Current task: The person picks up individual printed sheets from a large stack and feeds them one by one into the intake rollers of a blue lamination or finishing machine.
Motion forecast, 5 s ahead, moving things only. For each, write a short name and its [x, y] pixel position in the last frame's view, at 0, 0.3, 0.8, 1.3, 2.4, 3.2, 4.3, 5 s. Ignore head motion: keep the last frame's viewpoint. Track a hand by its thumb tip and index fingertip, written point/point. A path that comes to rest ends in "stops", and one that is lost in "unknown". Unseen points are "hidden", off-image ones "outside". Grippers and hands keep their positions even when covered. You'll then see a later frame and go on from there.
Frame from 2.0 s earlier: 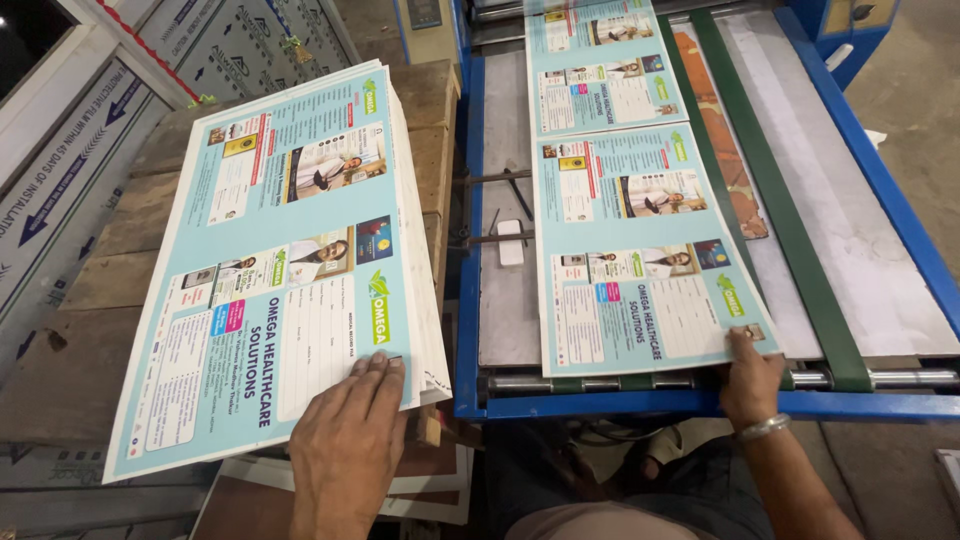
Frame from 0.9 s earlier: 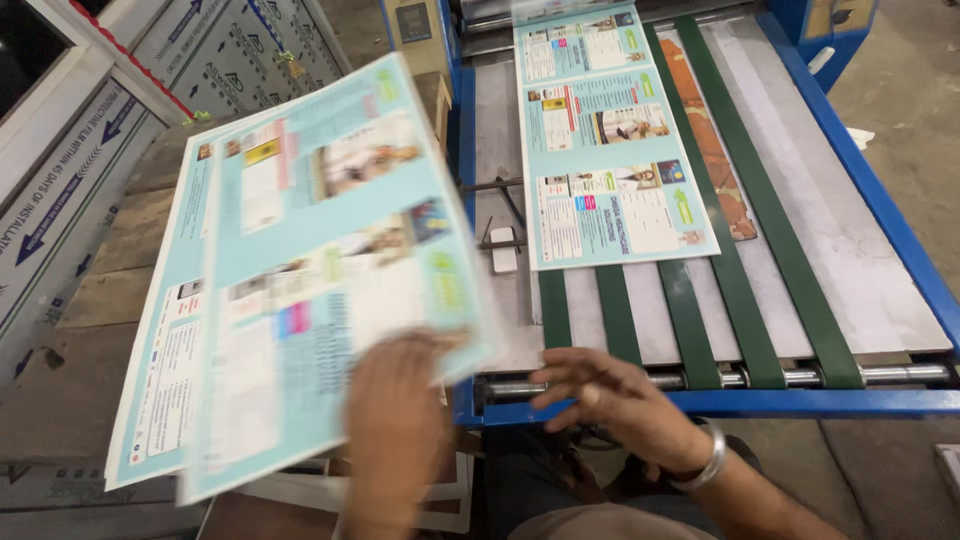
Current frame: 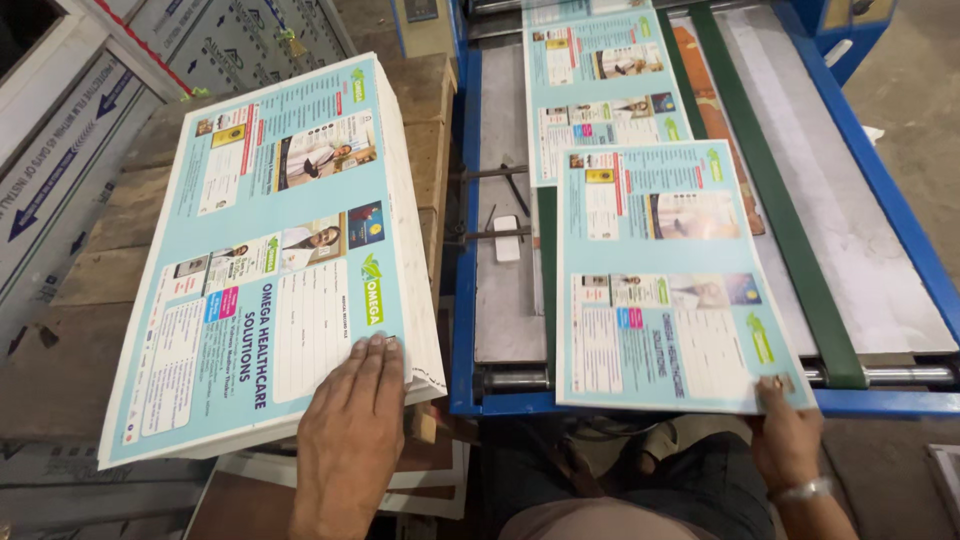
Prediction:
light blue printed sheet: [667, 266] [653, 283] [644, 229] [597, 57] [597, 57] [597, 57] [597, 57] hidden
light blue printed sheet: [262, 245] [262, 245] [262, 245] [254, 253] [647, 215] [656, 258] [614, 80] [614, 80]
light blue printed sheet: hidden hidden hidden hidden [270, 225] [285, 244] [284, 245] [525, 213]
left hand: [389, 385]/[390, 346] [384, 378]/[382, 355] [398, 389]/[391, 358] [339, 395]/[331, 346] [397, 369]/[382, 329] [389, 368]/[380, 333] [381, 375]/[379, 328] [519, 406]/[481, 334]
right hand: [765, 383]/[762, 375] [754, 410]/[752, 403] [723, 327]/[721, 325] [707, 340]/[692, 335] [754, 309]/[766, 291] [741, 379]/[745, 373] [695, 340]/[676, 334] [635, 324]/[634, 304]

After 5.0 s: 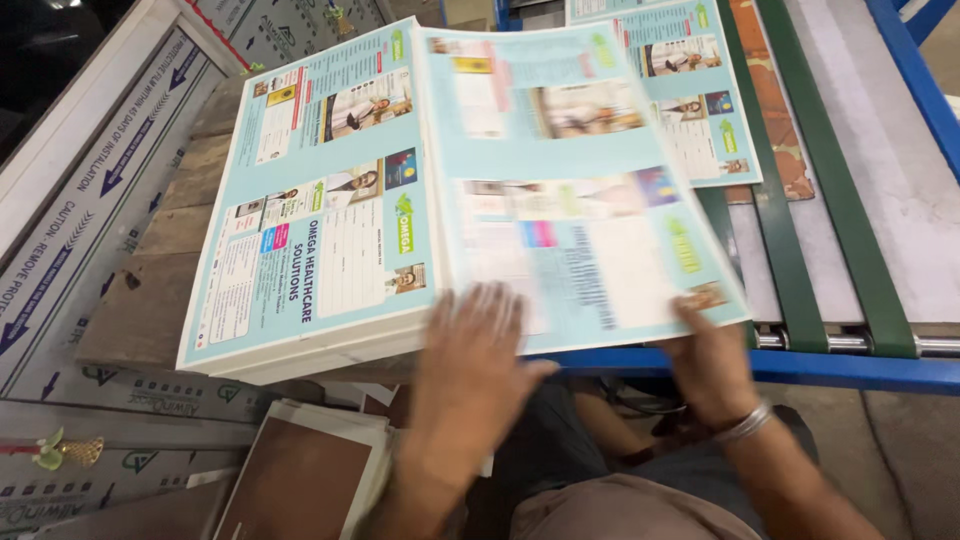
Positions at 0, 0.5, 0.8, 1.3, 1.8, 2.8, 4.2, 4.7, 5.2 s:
light blue printed sheet: [567, 180] [718, 210] [697, 242] [689, 193] outside outside outside outside hidden
light blue printed sheet: [312, 183] [312, 183] [320, 185] [320, 183] [318, 186] [613, 171] [685, 181] [657, 104] [657, 104]
light blue printed sheet: hidden hidden hidden hidden hidden [311, 188] [311, 188] [297, 200] [465, 190]
left hand: [552, 368]/[517, 296] [425, 306]/[413, 270] [409, 323]/[406, 296] [410, 340]/[408, 306] [418, 348]/[407, 303] [459, 341]/[422, 284] [428, 360]/[415, 308] [348, 319]/[351, 282] [572, 389]/[544, 326]
right hand: [677, 299]/[676, 279] [797, 330]/[803, 325] [779, 387]/[788, 370] [763, 309]/[775, 314] [737, 312]/[716, 309] [751, 286]/[749, 279] [766, 307]/[754, 306] [729, 312]/[708, 305] [643, 297]/[626, 293]

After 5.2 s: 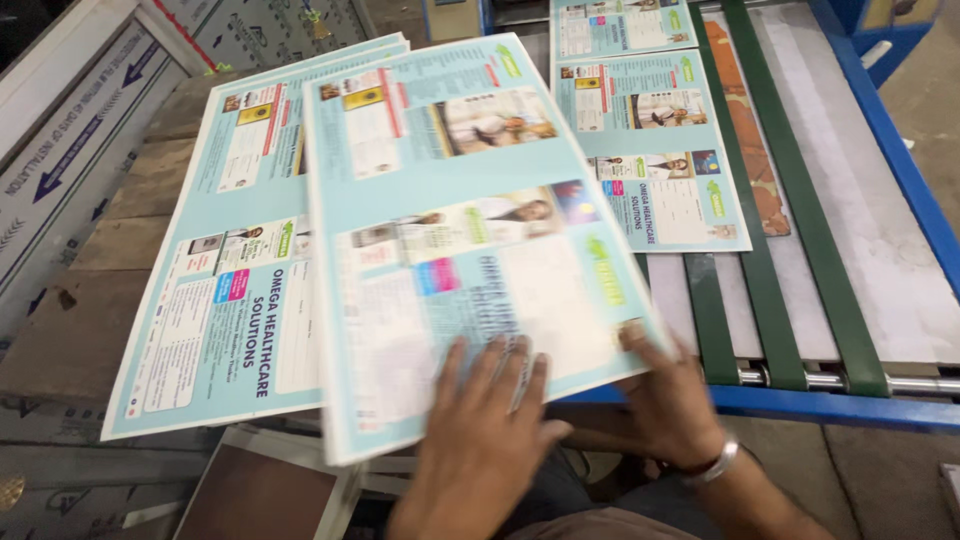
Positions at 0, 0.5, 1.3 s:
light blue printed sheet: [458, 222] [671, 237] [664, 273]
left hand: [563, 431]/[536, 365] [405, 371]/[404, 330] [401, 395]/[376, 337]
right hand: [629, 333]/[611, 328] [787, 336]/[792, 322] [778, 392]/[774, 387]

